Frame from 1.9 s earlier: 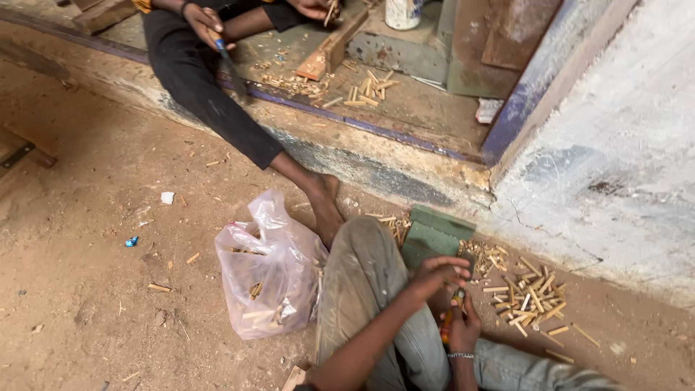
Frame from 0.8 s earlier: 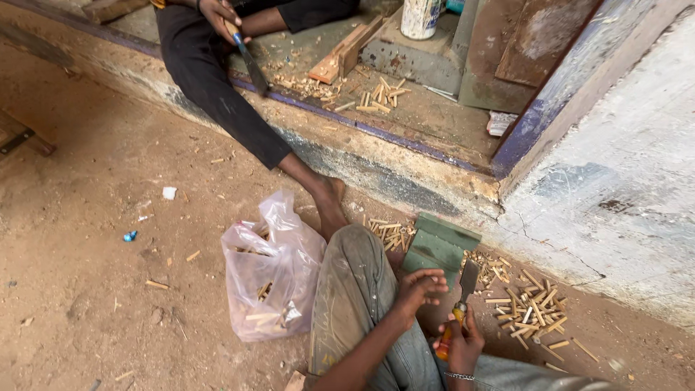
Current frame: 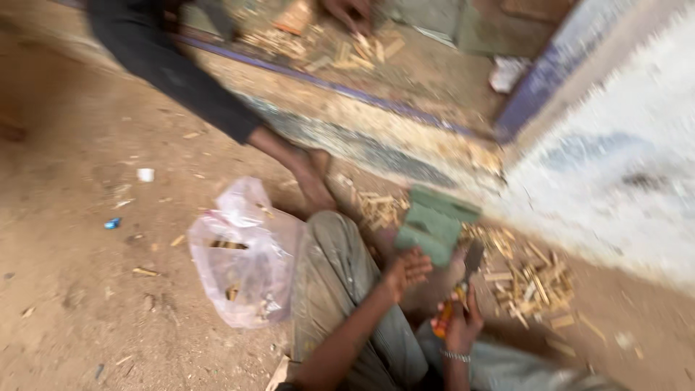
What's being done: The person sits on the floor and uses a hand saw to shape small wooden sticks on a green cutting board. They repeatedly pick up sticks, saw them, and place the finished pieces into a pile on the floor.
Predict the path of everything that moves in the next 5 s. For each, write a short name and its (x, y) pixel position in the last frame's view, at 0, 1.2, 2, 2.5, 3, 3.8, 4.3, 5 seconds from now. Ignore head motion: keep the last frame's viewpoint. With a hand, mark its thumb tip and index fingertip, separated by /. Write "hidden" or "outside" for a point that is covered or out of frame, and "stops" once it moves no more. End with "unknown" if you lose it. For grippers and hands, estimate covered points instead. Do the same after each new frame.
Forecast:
chisel with yellow-orange handle: (463, 287) (462, 280) (463, 276) (464, 281) (430, 279) (434, 262) (426, 260) (431, 258)
left hand: (413, 247)/(426, 244) (433, 234)/(438, 232) (437, 346)/(460, 328) outside/(514, 388) (395, 260)/(405, 247) (398, 175)/(422, 163) (518, 298)/(553, 298) (510, 288)/(529, 286)
right hand: (454, 294)/(470, 280) (454, 290)/(468, 280) (459, 290)/(472, 277) (479, 291)/(492, 276) (423, 294)/(436, 274) (430, 281)/(439, 255) (416, 276)/(431, 251) (418, 267)/(439, 246)

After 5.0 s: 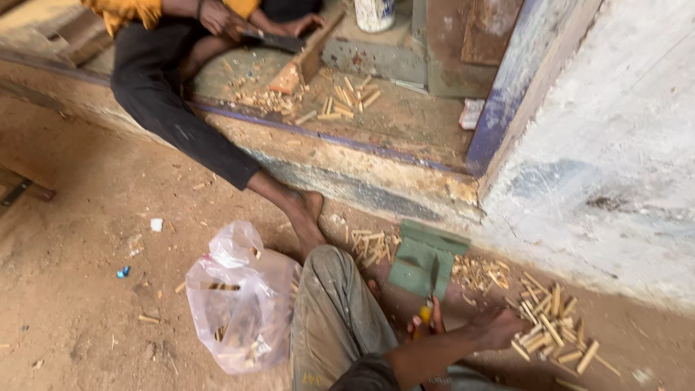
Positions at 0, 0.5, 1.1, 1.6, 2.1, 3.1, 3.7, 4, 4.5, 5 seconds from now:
chisel with yellow-orange handle: (429, 303) (435, 302) (438, 308) (442, 315) (442, 317) (447, 320) (463, 327) (455, 328) stops
small wooden stick: hidden hidden (404, 255) (406, 262) (407, 264) (409, 268) (442, 265) (441, 262) (437, 258) (439, 250)
left hand: (512, 334)/(532, 332) (503, 312)/(527, 309) (411, 267)/(419, 247) (419, 275)/(420, 256) (415, 278)/(420, 259) (414, 280)/(419, 264) (439, 268)/(441, 265) (441, 260)/(441, 253) (435, 262)/(442, 257) (437, 279)/(444, 272)
right hand: (416, 314)/(438, 291) (424, 315)/(432, 301) (424, 320)/(444, 302) (427, 330)/(450, 312) (428, 332)/(450, 314) (432, 337)/(457, 316) (442, 344)/(473, 326) (439, 343)/(465, 326) stops

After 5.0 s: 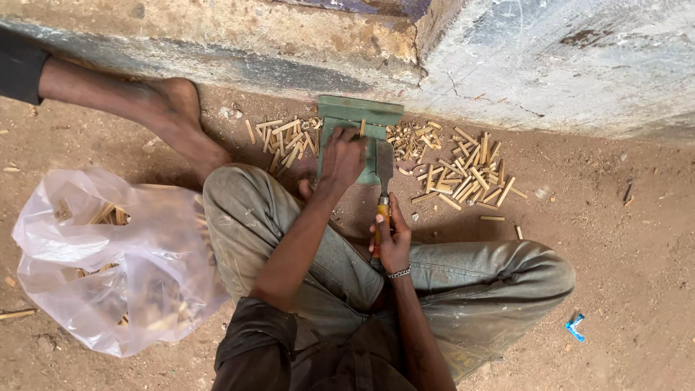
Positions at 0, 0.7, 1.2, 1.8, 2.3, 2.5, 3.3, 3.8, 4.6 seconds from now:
chisel with yellow-orange handle: (383, 199) (363, 198) (362, 197) (366, 172) (380, 191) (371, 195) (365, 186) (383, 183) (355, 187)
small wooden stick: (363, 128) (363, 128) (363, 128) (363, 128) (360, 125) (360, 131) (360, 131) (361, 131) (309, 120)
left hand: (360, 150)/(366, 141) (351, 188)/(356, 158) (351, 190)/(356, 156) (357, 149)/(363, 130) (359, 128)/(355, 126) (352, 128)/(356, 130) (376, 172)/(367, 153) (354, 125)/(353, 116) (307, 136)/(307, 134)
right hand: (380, 216)/(391, 193) (359, 214)/(369, 189) (358, 213)/(368, 191) (360, 185)/(369, 164) (376, 205)/(388, 184) (367, 208)/(378, 186) (364, 204)/(368, 183) (382, 191)/(389, 171) (351, 200)/(358, 176)

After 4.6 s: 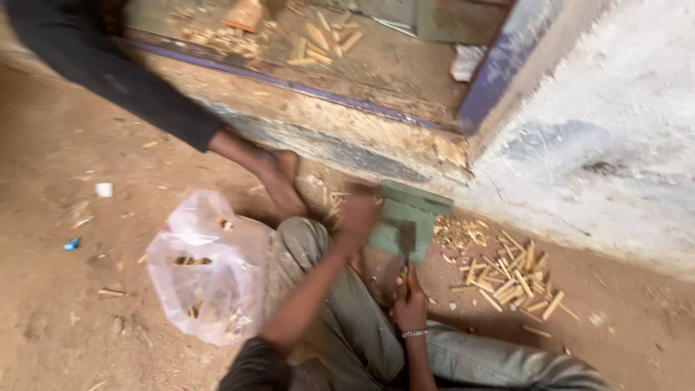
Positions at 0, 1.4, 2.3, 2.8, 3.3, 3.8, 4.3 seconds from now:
chisel with yellow-orange handle: (405, 268) (428, 279) (408, 283) (408, 280) (409, 276) (431, 274) (411, 278)
left hand: (373, 215)/(374, 213) (417, 221)/(413, 220) (407, 253)/(408, 245) (416, 271)/(406, 247) (424, 260)/(414, 238) (392, 232)/(398, 220) (411, 263)/(414, 241)
right hand: (399, 279)/(410, 259) (419, 289)/(435, 274) (404, 293)/(417, 277) (401, 293)/(412, 275) (405, 282)/(412, 268) (427, 286)/(440, 268) (404, 290)/(415, 275)

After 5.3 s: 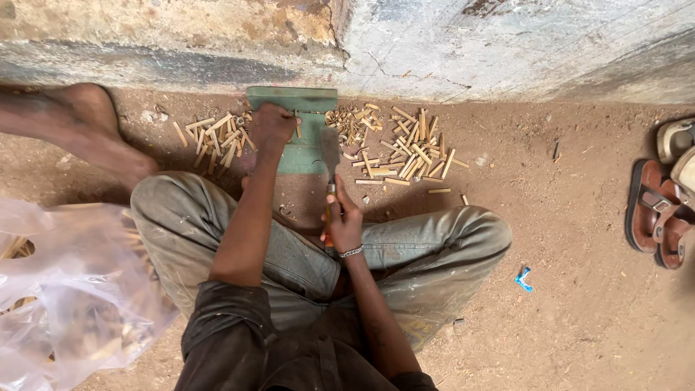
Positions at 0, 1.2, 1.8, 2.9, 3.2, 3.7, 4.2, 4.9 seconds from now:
chisel with yellow-orange handle: (331, 187) (306, 165) (319, 184) (319, 183) (317, 191) (303, 191) (304, 167) (321, 184)
left hand: (301, 119)/(292, 115) (316, 145)/(312, 134) (256, 135)/(244, 135) (286, 128)/(281, 122) (287, 122)/(282, 123) (311, 180)/(296, 155) (305, 148)/(295, 141) (298, 119)/(293, 126)
right hand: (330, 196)/(337, 172) (305, 165)/(305, 145) (320, 194)/(323, 173) (316, 197)/(330, 173) (318, 211)/(324, 186) (306, 214)/(310, 191) (304, 180)/(307, 154) (320, 204)/(327, 181)

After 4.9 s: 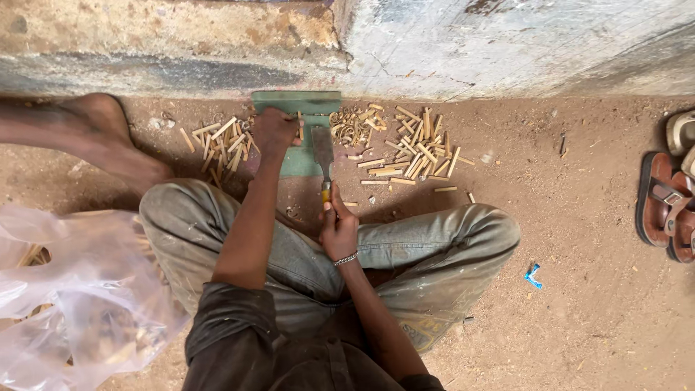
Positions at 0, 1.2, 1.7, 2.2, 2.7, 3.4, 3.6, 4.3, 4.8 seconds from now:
chisel with yellow-orange handle: (327, 185) (312, 166) (329, 180) (313, 184) (318, 183) (315, 198) (309, 195) (311, 172) (343, 200)
small wooden stick: (301, 126) (311, 114) hidden hidden hidden hidden hidden hidden hidden
left hand: (302, 121)/(298, 128) (314, 145)/(315, 127) (262, 129)/(256, 122) (357, 176)/(362, 175) (308, 140)/(306, 134) (299, 164)/(302, 150) (317, 184)/(308, 162) (324, 168)/(310, 138) (282, 132)/(292, 131)
right hand: (326, 205)/(333, 182) (311, 172)/(314, 149) (330, 196)/(335, 175) (308, 206)/(320, 175) (321, 202)/(324, 176) (319, 214)/(325, 190) (314, 216)/(318, 193) (315, 192)/(319, 173) (344, 220)/(350, 199)

